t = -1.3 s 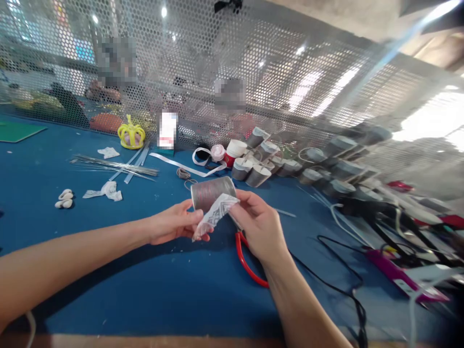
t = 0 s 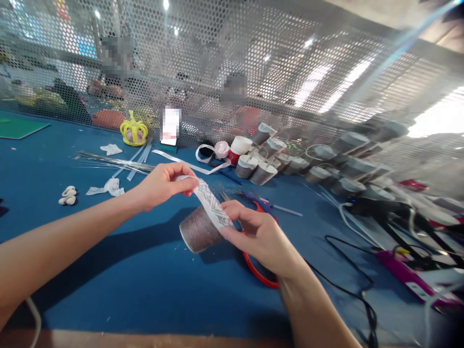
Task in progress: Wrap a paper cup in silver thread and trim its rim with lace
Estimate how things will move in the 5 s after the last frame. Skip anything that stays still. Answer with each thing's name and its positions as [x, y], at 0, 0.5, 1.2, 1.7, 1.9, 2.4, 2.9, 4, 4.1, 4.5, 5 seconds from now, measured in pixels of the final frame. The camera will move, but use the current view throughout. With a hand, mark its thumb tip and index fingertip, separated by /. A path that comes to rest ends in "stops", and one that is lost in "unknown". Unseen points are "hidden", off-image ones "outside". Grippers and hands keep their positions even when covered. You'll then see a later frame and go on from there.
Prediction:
cup wrapped in silver thread: [203, 227] [202, 232] [200, 236] [200, 237] [200, 238] [204, 217] [205, 217] [208, 219] [208, 219] [208, 221] [207, 216]
white lace strip: [210, 203] [211, 210] [213, 218] [214, 220] [214, 224] [218, 207] [217, 206] [217, 216] [217, 218] [218, 219] [218, 204]
left hand: [200, 183]/[195, 184] [200, 190]/[196, 191] [202, 200]/[197, 200] [207, 209]/[200, 208] [209, 208]/[201, 207] [203, 191]/[217, 223] [214, 211]/[213, 224] [220, 246]/[209, 209] [219, 247]/[209, 208] [219, 241]/[204, 219] [212, 201]/[216, 224]
right hand: [220, 227]/[222, 230] [221, 230]/[226, 234] [221, 236]/[225, 239] [218, 236]/[222, 239] [219, 238]/[222, 240] [224, 223]/[222, 223] [221, 209]/[221, 207] [220, 205]/[223, 204] [220, 205]/[224, 201] [221, 205]/[226, 194] [229, 204]/[228, 196]

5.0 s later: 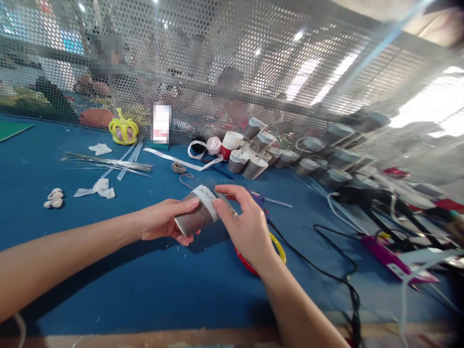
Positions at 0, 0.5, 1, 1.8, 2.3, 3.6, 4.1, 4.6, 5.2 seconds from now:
cup wrapped in silver thread: [196, 212] [196, 207] [195, 209] [197, 199] [190, 197] [186, 189] [186, 189] [187, 190] [188, 193]
white lace strip: [207, 199] [208, 195] [204, 202] [202, 236] [203, 216] [193, 206] [192, 207] [195, 211] [197, 213]
blue hot glue gun: [257, 201] [257, 201] [257, 201] [257, 201] [257, 201] [258, 189] [255, 209] [257, 209] [257, 206]
left hand: [200, 196]/[206, 219] [196, 190]/[206, 216] [203, 235]/[199, 192] [204, 223]/[204, 219] [200, 210]/[195, 191] [192, 186]/[185, 184] [191, 186]/[183, 184] [193, 188]/[184, 184] [193, 186]/[186, 187]
right hand: [217, 198]/[217, 191] [224, 194]/[220, 191] [205, 213]/[201, 210] [207, 212]/[204, 211] [215, 216]/[206, 199] [241, 201]/[239, 206] [242, 226]/[235, 218] [243, 226]/[237, 226] [236, 218]/[257, 239]

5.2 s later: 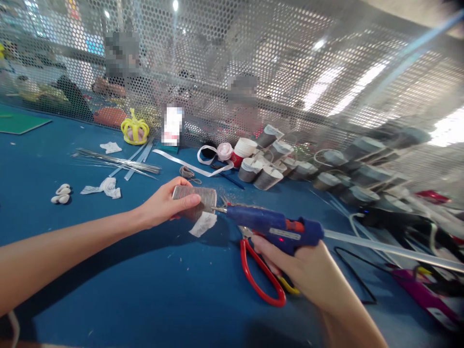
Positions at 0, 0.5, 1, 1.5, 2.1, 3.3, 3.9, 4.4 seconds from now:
cup wrapped in silver thread: [196, 201] [197, 202] [198, 202] [198, 208] [198, 206] [199, 212] [200, 215] [201, 217]
white lace strip: [204, 224] [204, 228] [205, 228] [206, 235] [207, 233] [206, 240] [207, 243] [208, 248]
blue hot glue gun: [276, 226] [279, 225] [274, 228] [278, 221] [279, 223] [283, 222] [284, 221] [283, 218]
left hand: [202, 195]/[193, 194] [202, 197]/[193, 196] [203, 199]/[195, 197] [203, 213]/[195, 196] [203, 209]/[195, 195] [203, 229]/[199, 195] [203, 241]/[202, 197] [202, 249]/[205, 199]
right hand: [248, 235]/[271, 262] [251, 234]/[272, 264] [249, 238]/[273, 265] [253, 228]/[261, 247] [253, 232]/[276, 264] [257, 231]/[273, 256] [256, 229]/[271, 253] [255, 226]/[267, 245]

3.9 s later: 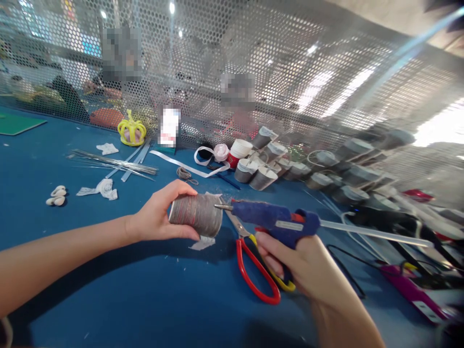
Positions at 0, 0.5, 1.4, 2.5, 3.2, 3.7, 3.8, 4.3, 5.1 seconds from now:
cup wrapped in silver thread: [196, 215] [197, 217] [196, 211] [195, 210] [193, 198] [194, 201] [195, 203] [196, 207] [190, 193]
white lace strip: [203, 243] [204, 247] [203, 242] [203, 242] [203, 225] [204, 227] [205, 229] [205, 241] [203, 215]
blue hot glue gun: [276, 219] [275, 216] [276, 222] [277, 220] [272, 225] [272, 222] [272, 222] [276, 210] [265, 211]
left hand: [199, 241]/[198, 197] [198, 248]/[201, 199] [199, 233]/[196, 193] [199, 231]/[194, 192] [197, 200]/[188, 189] [198, 205]/[190, 191] [198, 209]/[191, 192] [199, 223]/[193, 192] [187, 180]/[187, 181]
right hand: [251, 228]/[265, 251] [250, 225]/[261, 244] [249, 230]/[268, 257] [250, 227]/[263, 250] [245, 232]/[268, 264] [245, 230]/[259, 255] [246, 230]/[258, 252] [254, 218]/[249, 226] [255, 207]/[257, 206]

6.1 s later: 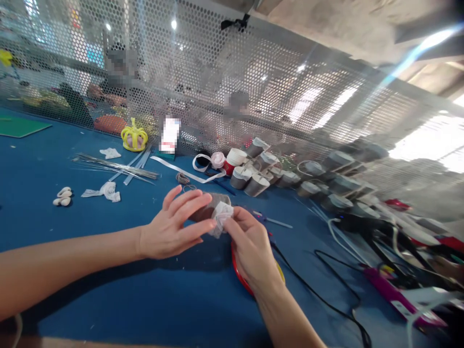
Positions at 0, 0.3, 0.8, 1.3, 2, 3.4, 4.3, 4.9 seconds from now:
cup wrapped in silver thread: [210, 208] [205, 210] [195, 214] [185, 225] [183, 229] [194, 222] [195, 215] [196, 217]
white lace strip: [221, 217] [214, 222] [204, 212] [198, 217] [196, 224] [203, 223] [204, 211] [206, 213]
left hand: [200, 232]/[212, 224] [199, 230]/[204, 231] [196, 205]/[198, 208] [200, 193]/[192, 200] [202, 203]/[193, 205] [206, 218]/[198, 196] [203, 228]/[203, 197] [206, 233]/[204, 201]
right hand: [220, 215]/[220, 214] [212, 221]/[210, 218] [205, 226]/[205, 230] [198, 239]/[202, 249] [197, 243]/[204, 256] [204, 230]/[202, 231] [208, 230]/[213, 217] [210, 229]/[215, 231]

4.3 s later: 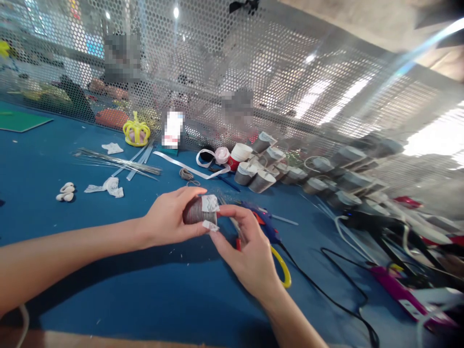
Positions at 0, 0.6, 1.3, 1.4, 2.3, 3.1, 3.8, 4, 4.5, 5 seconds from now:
cup wrapped in silver thread: [200, 212] [202, 214] [204, 221] [203, 222] [198, 231] [198, 233] [200, 227] [200, 228] [200, 228] [203, 237]
white lace strip: [210, 208] [212, 210] [214, 216] [213, 218] [211, 225] [213, 225] [212, 223] [213, 227] [212, 226] [214, 239]
left hand: [208, 225]/[208, 193] [212, 231]/[209, 197] [210, 228]/[209, 199] [210, 227]/[208, 202] [207, 216]/[208, 220] [209, 217]/[208, 221] [214, 232]/[210, 210] [212, 234]/[211, 210] [211, 232]/[209, 208] [212, 248]/[213, 211]
right hand: [214, 228]/[220, 214] [216, 227]/[221, 229] [216, 220]/[224, 211] [214, 221]/[222, 211] [213, 226]/[217, 220] [214, 223]/[217, 210] [215, 224]/[213, 210] [217, 219]/[213, 209] [220, 217]/[218, 207] [215, 219]/[216, 220]

